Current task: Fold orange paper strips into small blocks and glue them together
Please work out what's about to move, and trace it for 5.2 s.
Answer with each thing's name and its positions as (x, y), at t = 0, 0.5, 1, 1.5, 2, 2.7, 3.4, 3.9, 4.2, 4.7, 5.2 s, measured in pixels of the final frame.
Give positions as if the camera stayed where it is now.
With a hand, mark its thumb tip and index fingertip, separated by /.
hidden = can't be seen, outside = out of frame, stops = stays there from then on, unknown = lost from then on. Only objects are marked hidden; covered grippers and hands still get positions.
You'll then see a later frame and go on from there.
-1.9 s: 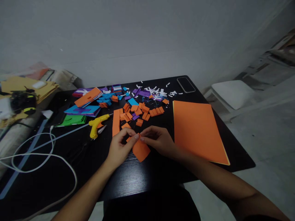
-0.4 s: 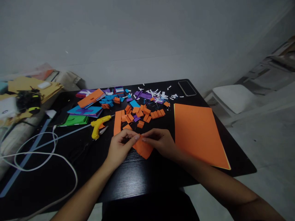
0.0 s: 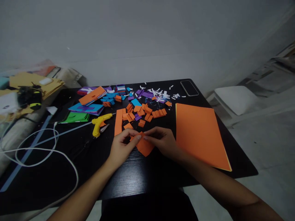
creased orange paper piece: (144, 145) (145, 149) (146, 150) (145, 147) (146, 143) (145, 144) (144, 142) (144, 141) (144, 137) (143, 138) (143, 146)
left hand: (141, 135)/(139, 137) (143, 139)/(141, 141) (143, 139)/(141, 141) (142, 136)/(140, 138) (140, 134)/(140, 137) (140, 134)/(140, 134) (140, 132)/(140, 133) (139, 132)/(140, 132) (139, 134)/(141, 128) (141, 141)/(142, 144) (137, 138)/(138, 141)
right hand: (143, 138)/(144, 135) (143, 137)/(143, 137) (144, 137)/(143, 138) (143, 139)/(144, 133) (145, 136)/(144, 134) (143, 138)/(142, 134) (144, 137)/(142, 134) (144, 136)/(143, 133) (145, 133)/(148, 127) (143, 146)/(144, 135) (145, 135)/(144, 133)

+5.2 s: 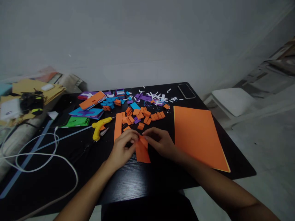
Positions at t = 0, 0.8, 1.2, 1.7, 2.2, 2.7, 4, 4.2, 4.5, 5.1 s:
creased orange paper piece: (142, 149) (137, 144) (136, 146) (138, 143) (140, 144) (147, 149) (145, 145) stops
left hand: (137, 141)/(137, 144) (136, 142)/(138, 141) (138, 142)/(140, 142) (137, 142)/(140, 140) (137, 145)/(138, 144) (138, 145)/(144, 143) (137, 139)/(140, 137) (137, 138)/(140, 137) (137, 138)/(140, 136) (139, 140)/(138, 139)
right hand: (144, 137)/(143, 136) (145, 137)/(143, 136) (144, 148)/(137, 146) (141, 148)/(141, 148) (141, 145)/(140, 140) (146, 136)/(146, 134) (147, 145)/(142, 140) (148, 142)/(145, 141) (146, 138)/(144, 139) (146, 137)/(146, 137)

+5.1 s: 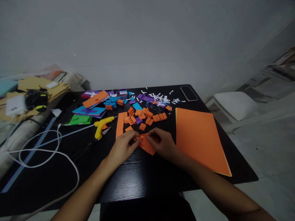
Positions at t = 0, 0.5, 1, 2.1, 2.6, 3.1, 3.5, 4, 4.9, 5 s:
creased orange paper piece: (147, 144) (147, 144) (141, 151) (144, 154) (145, 155) (148, 146) (147, 149) stops
left hand: (140, 140)/(140, 139) (140, 139)/(141, 140) (140, 141)/(143, 142) (141, 144)/(145, 143) (143, 144)/(145, 143) (138, 139)/(140, 137) (143, 140)/(142, 137) (142, 142)/(145, 140) (142, 140)/(142, 141) (142, 141)/(142, 141)
right hand: (148, 137)/(147, 138) (157, 123)/(146, 133) (146, 143)/(141, 138) (145, 141)/(145, 141) (146, 140)/(146, 140) (148, 136)/(146, 134) (147, 137)/(145, 136) (146, 138)/(144, 137) (145, 140)/(145, 138) (145, 146)/(143, 139)

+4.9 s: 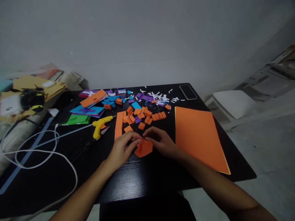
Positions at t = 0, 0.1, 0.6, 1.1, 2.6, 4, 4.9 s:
creased orange paper piece: (144, 148) (144, 149) (142, 145) (140, 147) (138, 150) (133, 149) (142, 156)
left hand: (141, 140)/(141, 140) (141, 140)/(141, 140) (136, 141)/(141, 139) (138, 142)/(141, 141) (140, 146)/(142, 144) (136, 147)/(139, 144) (142, 148)/(143, 144)
right hand: (144, 140)/(144, 137) (144, 146)/(142, 138) (144, 143)/(144, 140) (143, 147)/(142, 141) (142, 151)/(143, 145) stops

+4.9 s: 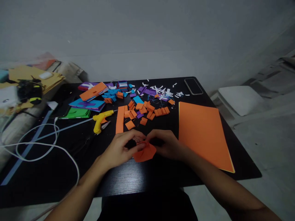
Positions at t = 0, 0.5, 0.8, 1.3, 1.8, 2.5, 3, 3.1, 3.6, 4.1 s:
left hand: (145, 145)/(145, 140) (146, 143)/(145, 142) (144, 141)/(145, 141) (143, 139)/(144, 140) (143, 140)/(144, 141) (144, 141)/(144, 144) (145, 143)/(145, 146) (146, 144)/(145, 147) (145, 143)/(143, 146) (145, 142)/(143, 144)

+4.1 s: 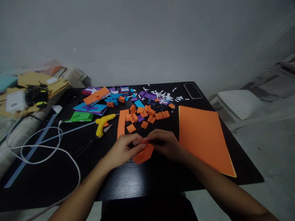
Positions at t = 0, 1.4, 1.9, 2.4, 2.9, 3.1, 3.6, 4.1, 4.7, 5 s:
creased orange paper piece: (143, 153) (146, 148) (146, 147) (146, 143) (143, 144) (143, 144) (143, 144) (142, 143) stops
left hand: (146, 145)/(144, 147) (141, 138)/(140, 141) (142, 137)/(145, 139) (145, 138)/(143, 134) (143, 138)/(144, 136) (143, 138)/(143, 136) (143, 137)/(143, 136) (142, 137)/(141, 136) (141, 136)/(142, 134) (141, 136)/(142, 133)
right hand: (147, 145)/(144, 142) (145, 142)/(144, 137) (145, 142)/(147, 137) (147, 138)/(146, 135) (148, 138)/(145, 133) (148, 138)/(146, 134) (148, 137)/(147, 134) (148, 137)/(146, 133) (148, 138)/(146, 131) (150, 135)/(145, 131)

